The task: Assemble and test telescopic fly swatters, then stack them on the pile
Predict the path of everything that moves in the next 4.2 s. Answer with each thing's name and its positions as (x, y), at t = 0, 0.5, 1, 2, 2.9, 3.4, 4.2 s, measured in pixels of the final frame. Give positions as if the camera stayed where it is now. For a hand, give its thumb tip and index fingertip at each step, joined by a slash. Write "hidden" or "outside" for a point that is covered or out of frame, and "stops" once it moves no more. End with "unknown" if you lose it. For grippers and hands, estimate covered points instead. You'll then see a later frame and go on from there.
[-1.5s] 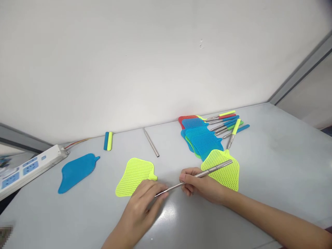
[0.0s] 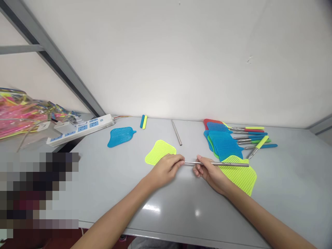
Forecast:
silver telescopic metal rod: (213, 164) (209, 161) (208, 163) (210, 162) (208, 164) (206, 166) (205, 165)
left hand: (183, 161)/(185, 165) (182, 166)/(186, 161) (183, 160)/(184, 164) (186, 163)/(185, 167) (187, 160)/(175, 165) (185, 158)/(170, 162) (177, 151)/(164, 158)
right hand: (200, 155)/(202, 169) (191, 153)/(190, 167) (186, 154)/(190, 165) (188, 156)/(193, 169) (188, 155)/(192, 167) (188, 155)/(192, 167) (190, 156)/(195, 168)

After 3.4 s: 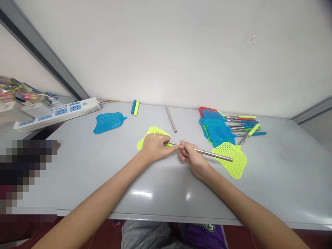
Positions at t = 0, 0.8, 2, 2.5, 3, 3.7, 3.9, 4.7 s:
silver telescopic metal rod: (200, 151) (199, 151) (198, 150) (201, 145) (192, 146) (187, 149) (186, 149) (184, 147)
left hand: (178, 145)/(163, 149) (170, 137)/(156, 144) (160, 130)/(150, 142) (170, 136)/(163, 143) (184, 149)/(188, 144) (181, 149)/(175, 154) (181, 149)/(174, 155) (175, 146)/(167, 152)
right hand: (181, 141)/(185, 152) (184, 141)/(189, 153) (188, 142)/(194, 155) (194, 139)/(199, 148) (190, 140)/(194, 152) (186, 143)/(192, 156) stops

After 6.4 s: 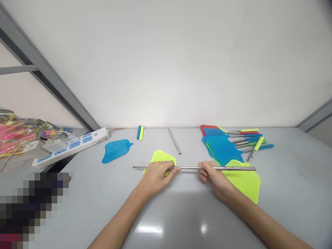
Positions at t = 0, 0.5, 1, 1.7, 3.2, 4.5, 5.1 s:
silver telescopic metal rod: (194, 168) (194, 169) (191, 171) (190, 172) (188, 173) (185, 166) (179, 167)
left hand: (178, 168)/(169, 176) (180, 169)/(169, 176) (186, 173)/(181, 177) (184, 174)/(187, 176) (187, 174)/(180, 181) (175, 165)/(169, 174) (174, 165)/(169, 174)
right hand: (199, 164)/(208, 174) (197, 164)/(205, 177) (192, 165)/(199, 181) (191, 166)/(197, 182) (192, 169)/(201, 180) (198, 162)/(206, 171) (194, 168)/(195, 178)

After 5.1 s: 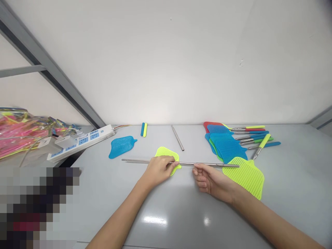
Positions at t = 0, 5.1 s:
silver telescopic metal rod: (182, 163) (175, 199)
left hand: (177, 162)/(172, 170) (194, 203)/(195, 208)

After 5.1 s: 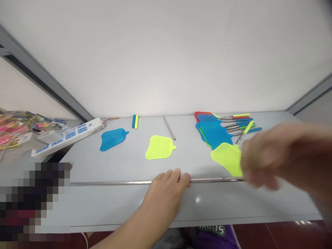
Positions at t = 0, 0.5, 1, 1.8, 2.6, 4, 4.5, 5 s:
silver telescopic metal rod: (166, 181) (164, 151) (171, 145) (167, 147) (169, 153) (166, 149) (165, 147) (163, 147)
left hand: (183, 183)/(184, 187) (185, 152)/(184, 151) (176, 148)/(179, 146) (182, 149)/(181, 152) (186, 153)/(182, 155) (182, 151)/(171, 155) (177, 147)/(169, 154) (171, 144)/(165, 153)

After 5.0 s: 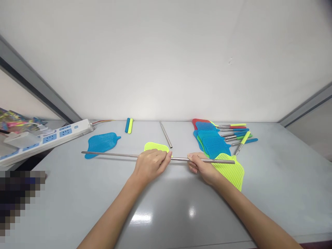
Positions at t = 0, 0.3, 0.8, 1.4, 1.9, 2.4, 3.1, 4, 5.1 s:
silver telescopic metal rod: (159, 158) (164, 160) (171, 164) (166, 166) (171, 163) (167, 159) (164, 157) (159, 154) (167, 154)
left hand: (169, 155)/(161, 164) (171, 156)/(165, 167) (183, 166)/(182, 165) (185, 167)/(180, 171) (180, 164)/(170, 171) (168, 157)/(161, 164) (157, 153)/(150, 163) (151, 149)/(145, 160) (164, 152)/(160, 159)
right hand: (188, 156)/(197, 166) (190, 155)/(198, 167) (185, 158)/(190, 173) (186, 160)/(193, 172) (185, 160)/(195, 172) (189, 157)/(200, 168) (192, 154)/(204, 165) (197, 150)/(209, 161) (198, 148)/(204, 162)

